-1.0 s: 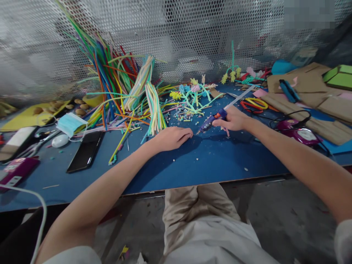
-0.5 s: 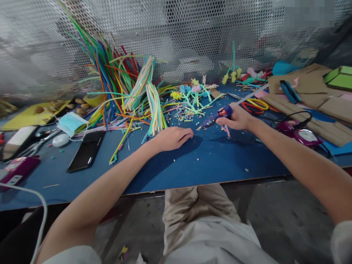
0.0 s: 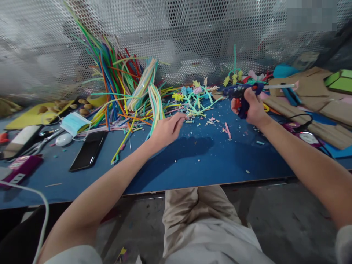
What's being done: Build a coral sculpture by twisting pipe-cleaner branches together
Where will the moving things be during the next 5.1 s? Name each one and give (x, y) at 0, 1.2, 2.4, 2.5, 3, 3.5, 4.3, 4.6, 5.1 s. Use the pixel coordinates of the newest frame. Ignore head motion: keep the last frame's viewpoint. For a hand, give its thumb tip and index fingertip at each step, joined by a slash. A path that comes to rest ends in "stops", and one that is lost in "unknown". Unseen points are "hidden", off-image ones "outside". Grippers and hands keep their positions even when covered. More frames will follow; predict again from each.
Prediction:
blue hot glue gun: (241, 92) (242, 97) (241, 97) (241, 97) (241, 99) (237, 102) (234, 104) stops
right hand: (244, 90)/(236, 104) (248, 91)/(239, 108) (246, 92)/(241, 107) (247, 92)/(241, 106) (243, 96)/(239, 109) (236, 102)/(234, 114) (233, 105)/(232, 116) stops

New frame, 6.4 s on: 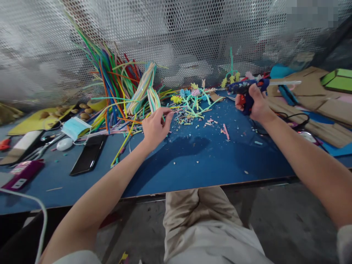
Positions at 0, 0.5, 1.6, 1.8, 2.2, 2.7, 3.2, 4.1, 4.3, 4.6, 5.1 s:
blue hot glue gun: (247, 87) (251, 85) (215, 117) (216, 118) (219, 119) (219, 121) (219, 121) (221, 118) stops
left hand: (171, 113)/(170, 113) (167, 110)/(169, 111) (181, 125)/(186, 123) (182, 126)/(186, 124) (183, 127)/(186, 128) (184, 128)/(188, 128) (185, 128)/(188, 128) (184, 126)/(186, 125) stops
right hand: (253, 82)/(242, 100) (255, 83)/(243, 97) (215, 122)/(209, 131) (214, 122)/(214, 132) (212, 127)/(215, 130) (209, 135)/(217, 131) (209, 134)/(214, 131) (210, 128)/(223, 130) stops

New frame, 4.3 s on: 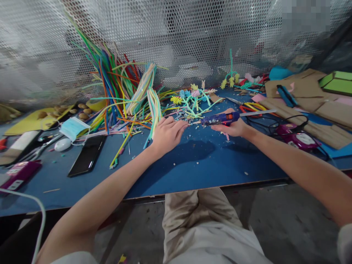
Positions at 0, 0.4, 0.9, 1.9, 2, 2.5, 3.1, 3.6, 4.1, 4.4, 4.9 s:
blue hot glue gun: (221, 119) (221, 119) (222, 117) (225, 114) (225, 114) (225, 114) (223, 116) (224, 116) (226, 113) (225, 111) (213, 122)
left hand: (184, 127)/(186, 126) (184, 127)/(186, 126) (183, 125)/(186, 124) (184, 126)/(186, 125) (184, 126)/(186, 125) (184, 127)/(186, 126) (184, 127)/(186, 126) (184, 127)/(186, 126) (185, 128)/(186, 127) (190, 132)/(191, 129) (190, 130)/(190, 129)

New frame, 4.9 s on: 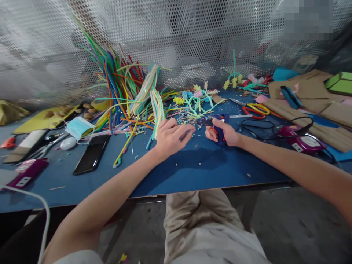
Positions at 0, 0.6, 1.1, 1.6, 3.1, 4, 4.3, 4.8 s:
right hand: (212, 119)/(216, 138) (206, 122)/(213, 140) (204, 123)/(212, 140) (204, 123)/(212, 140) (205, 122)/(210, 139) (209, 117)/(210, 135) stops

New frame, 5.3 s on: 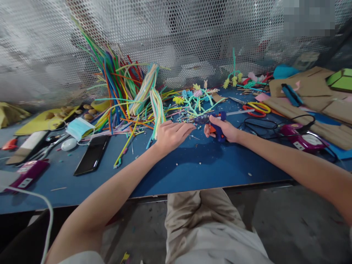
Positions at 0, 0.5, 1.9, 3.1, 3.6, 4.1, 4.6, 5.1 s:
blue hot glue gun: (213, 120) (212, 121) (211, 127) (212, 134) (211, 131) (211, 129) stops
right hand: (208, 116)/(208, 133) (207, 119)/(208, 136) (203, 136)/(207, 141) (201, 142)/(203, 141) (201, 140)/(209, 143) (199, 138)/(212, 143) (201, 136)/(208, 142) (199, 140)/(205, 143)

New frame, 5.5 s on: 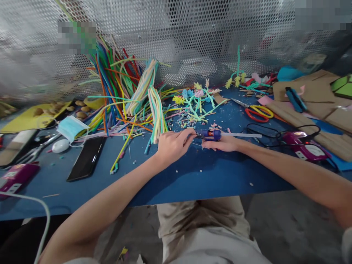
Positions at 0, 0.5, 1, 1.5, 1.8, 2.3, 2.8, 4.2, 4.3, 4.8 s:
blue hot glue gun: (211, 135) (210, 138) (208, 141) (207, 140) (208, 136) (207, 134) (207, 133) (226, 106) (224, 109) (210, 120)
left hand: (195, 136)/(194, 134) (194, 139)/(193, 138) (191, 141)/(191, 139) (190, 140)/(191, 138) (191, 139)/(190, 137) (190, 137)/(188, 136) (190, 139)/(190, 137) (200, 128)/(196, 122) (197, 129)/(192, 124) (186, 131)/(186, 129)
right hand: (201, 147)/(207, 149) (203, 149)/(203, 147) (200, 151)/(204, 150) (199, 150)/(203, 150) (203, 148)/(204, 152) (201, 146)/(204, 149) (201, 144)/(204, 147) (221, 106)/(220, 115) (217, 110)/(216, 118) (201, 127)/(202, 130)

